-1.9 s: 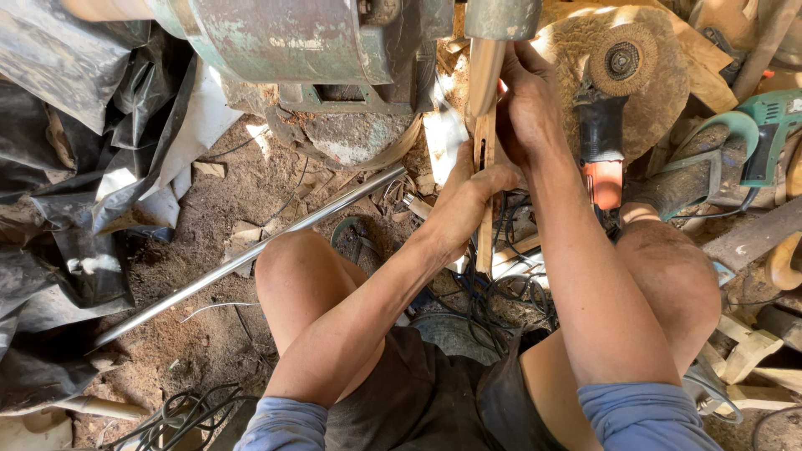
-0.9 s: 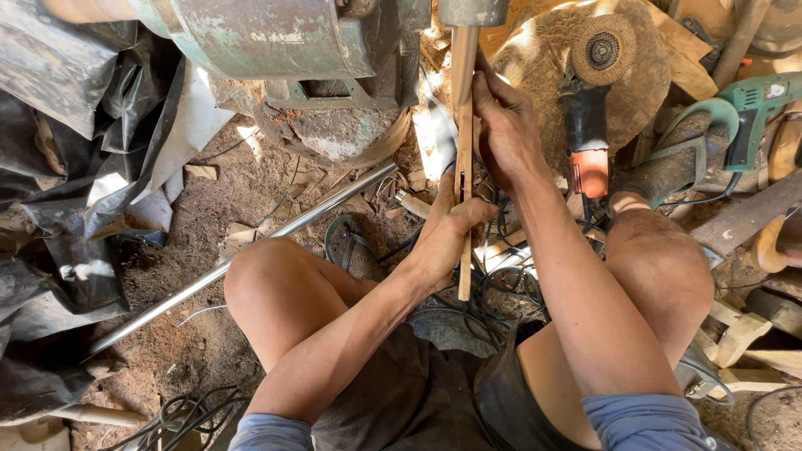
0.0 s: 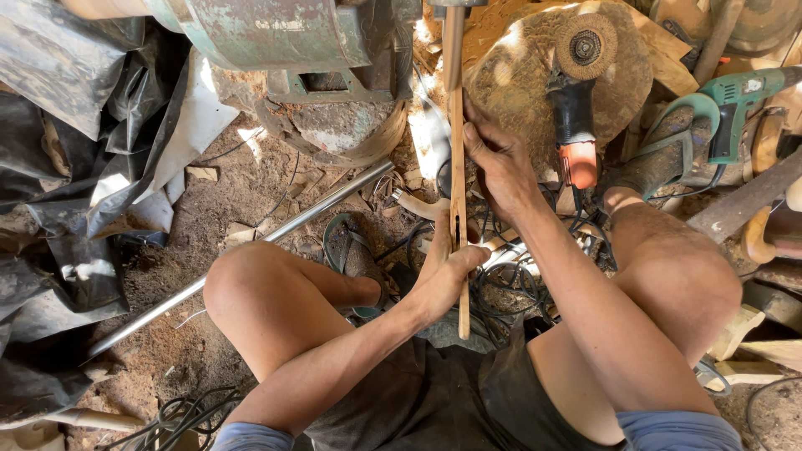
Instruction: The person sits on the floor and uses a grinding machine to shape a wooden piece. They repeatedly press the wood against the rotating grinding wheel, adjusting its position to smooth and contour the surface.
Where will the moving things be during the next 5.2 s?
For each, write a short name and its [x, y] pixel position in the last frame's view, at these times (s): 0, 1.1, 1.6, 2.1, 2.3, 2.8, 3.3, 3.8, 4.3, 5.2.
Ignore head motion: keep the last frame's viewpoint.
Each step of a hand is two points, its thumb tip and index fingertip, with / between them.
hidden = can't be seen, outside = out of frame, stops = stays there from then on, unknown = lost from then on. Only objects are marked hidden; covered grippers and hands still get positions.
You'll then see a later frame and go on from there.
curved flat wooden knife sheath: [457, 163] [467, 121] [465, 124] [458, 149] [459, 154] [463, 127] [462, 151] [459, 173] [458, 186] [521, 133]
left hand: [486, 259]/[436, 205] [494, 185]/[446, 154] [492, 178]/[451, 147] [487, 219]/[448, 179] [488, 228]/[449, 183] [490, 180]/[443, 151] [489, 224]/[453, 183] [486, 267]/[461, 215] [486, 290]/[467, 242] [514, 231]/[464, 172]
right hand: [463, 134]/[451, 120] [479, 45]/[466, 19] [477, 36]/[457, 24] [468, 87]/[447, 79] [470, 91]/[453, 73] [473, 40]/[453, 31] [469, 88]/[450, 75] [465, 139]/[458, 104] [464, 180]/[458, 140] [586, 93]/[515, 79]

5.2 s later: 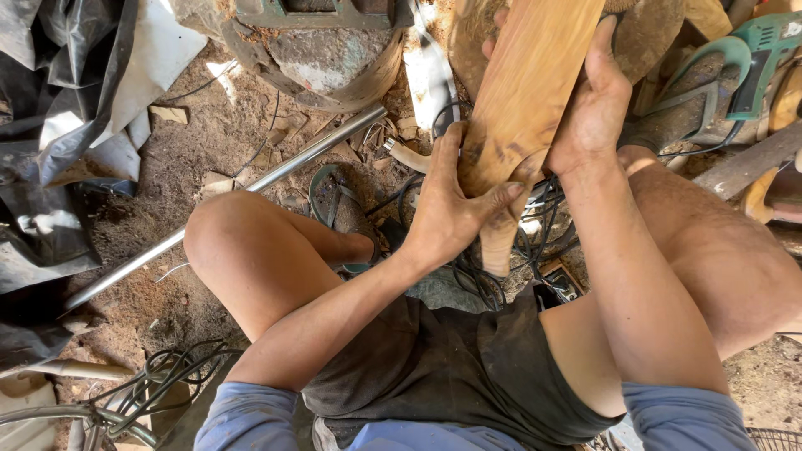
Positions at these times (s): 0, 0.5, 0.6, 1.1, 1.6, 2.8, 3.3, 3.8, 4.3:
curved flat wooden knife sheath: [536, 73] [520, 51] [518, 35] [490, 13] outside [527, 7] [486, 14] [483, 6] [469, 27]
left hand: [520, 190]/[466, 121] [485, 136]/[480, 97] [495, 132]/[482, 95] [513, 84]/[484, 50] [510, 36]/[484, 18] [536, 151]/[457, 93] [502, 53]/[482, 46] [504, 60]/[487, 54] [489, 111]/[485, 116]
right hand: [622, 19]/[533, 3] outside outside outside outside outside outside outside outside

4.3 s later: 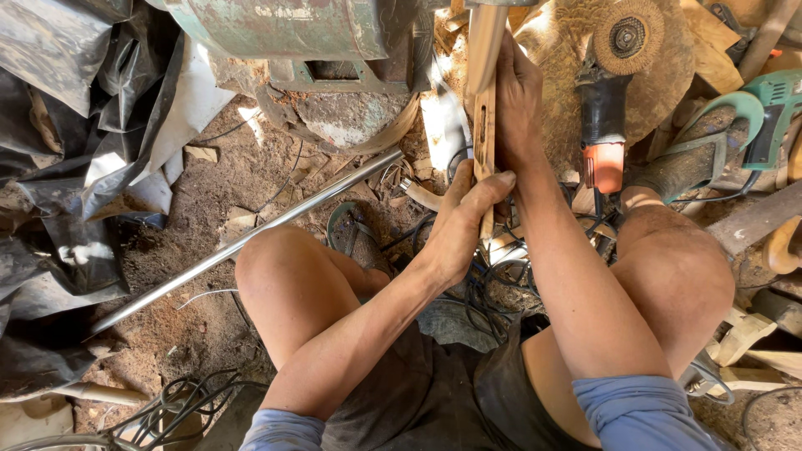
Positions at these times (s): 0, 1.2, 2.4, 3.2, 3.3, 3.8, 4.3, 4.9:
curved flat wooden knife sheath: [485, 100] [516, 95] [483, 102] [478, 121] [478, 128] [474, 144] [503, 108] [489, 98]
left hand: [503, 181]/[498, 180] [528, 202]/[482, 148] [503, 179]/[488, 151] [496, 220]/[455, 174] [496, 228]/[453, 183] [491, 261]/[457, 208] [502, 232]/[464, 185] [512, 167]/[462, 131]
right hand: [508, 40]/[472, 50] [556, 55]/[522, 42] [504, 20]/[486, 50] [506, 57]/[483, 47] [502, 62]/[481, 46] [494, 96]/[464, 98] [548, 71]/[518, 56] [501, 12]/[485, 31]

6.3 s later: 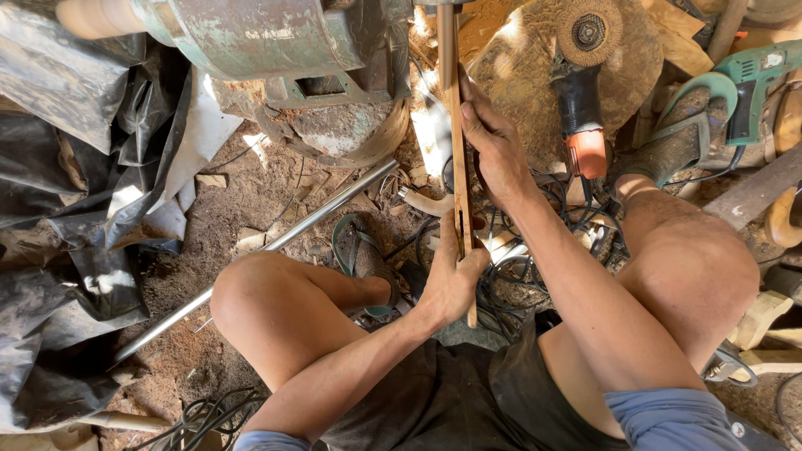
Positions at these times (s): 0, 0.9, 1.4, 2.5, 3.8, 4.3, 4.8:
curved flat wooden knife sheath: [457, 150] [462, 180] [560, 153] [562, 136] stops
left hand: [483, 256]/[472, 216] [493, 307]/[477, 256] [488, 275]/[476, 233] [460, 259]/[464, 210] [480, 270]/[499, 219] [484, 253]/[492, 210] [478, 241]/[490, 210]
right hand: [468, 112]/[453, 90] [471, 185]/[462, 144] [605, 151]/[616, 86] [612, 136]/[607, 89] [609, 114]/[591, 88] [618, 111]/[605, 74] [624, 112]/[627, 65]

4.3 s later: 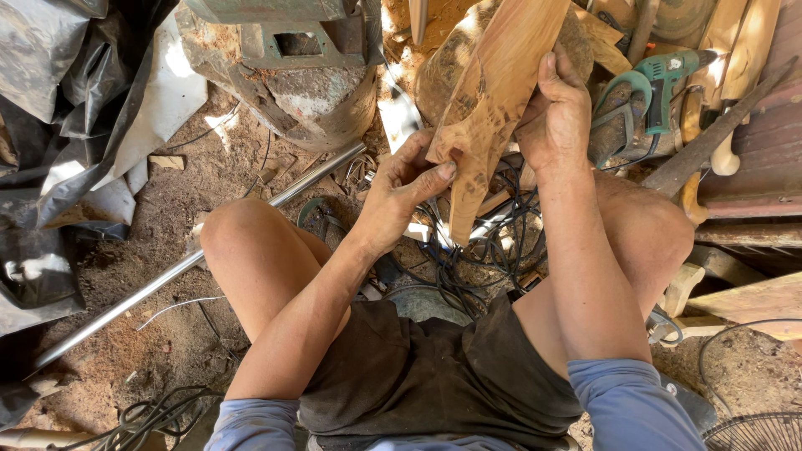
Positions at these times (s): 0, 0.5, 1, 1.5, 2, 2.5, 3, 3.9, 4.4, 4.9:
curved flat wooden knife sheath: [508, 65] [510, 69] [512, 67] [531, 74] [525, 49] [559, 34] [463, 114] [435, 125] [431, 110] [429, 97]
left hand: [450, 169]/[455, 141] [445, 162]/[453, 142] [442, 161]/[450, 147] [465, 193]/[462, 159] [450, 179]/[444, 146] [454, 184]/[454, 159] [476, 198]/[434, 133] [452, 180]/[429, 156] [451, 151]/[426, 130] [447, 126]/[425, 113]
right hand: [551, 57]/[539, 33] [556, 59]/[555, 26] [558, 57]/[561, 18] [557, 54]/[553, 13] [558, 51]/[560, 27] [566, 50]/[555, 15] [467, 137]/[462, 134] [443, 49]/[433, 24] [436, 15]/outside [436, 4]/outside

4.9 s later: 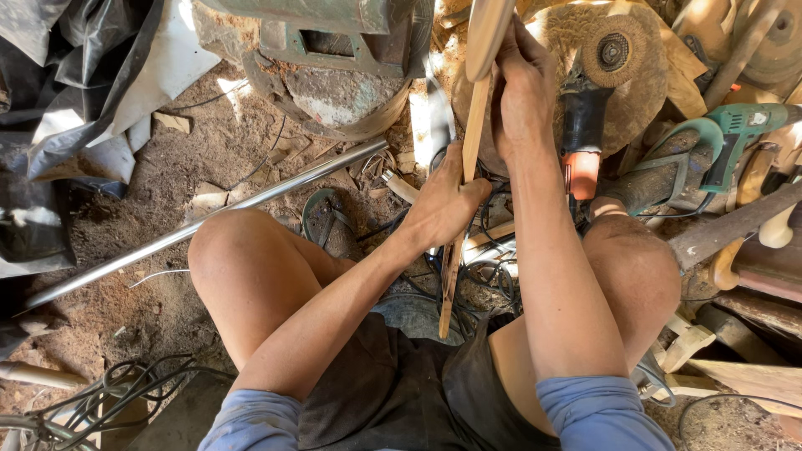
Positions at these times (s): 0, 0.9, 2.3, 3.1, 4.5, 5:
curved flat wooden knife sheath: [472, 144] [463, 179] [473, 185] [517, 202] [358, 102] [446, 168]
left hand: [486, 189]/[464, 156] [476, 248]/[456, 202] [481, 250]/[465, 207] [452, 235]/[453, 171] [342, 199]/[322, 128] [386, 202]/[413, 194]
right hand: [504, 41]/[487, 19] [491, 96]/[486, 58] [504, 94]/[500, 55] [681, 184]/[652, 134] [478, 240]/[464, 218] [694, 223]/[660, 150]

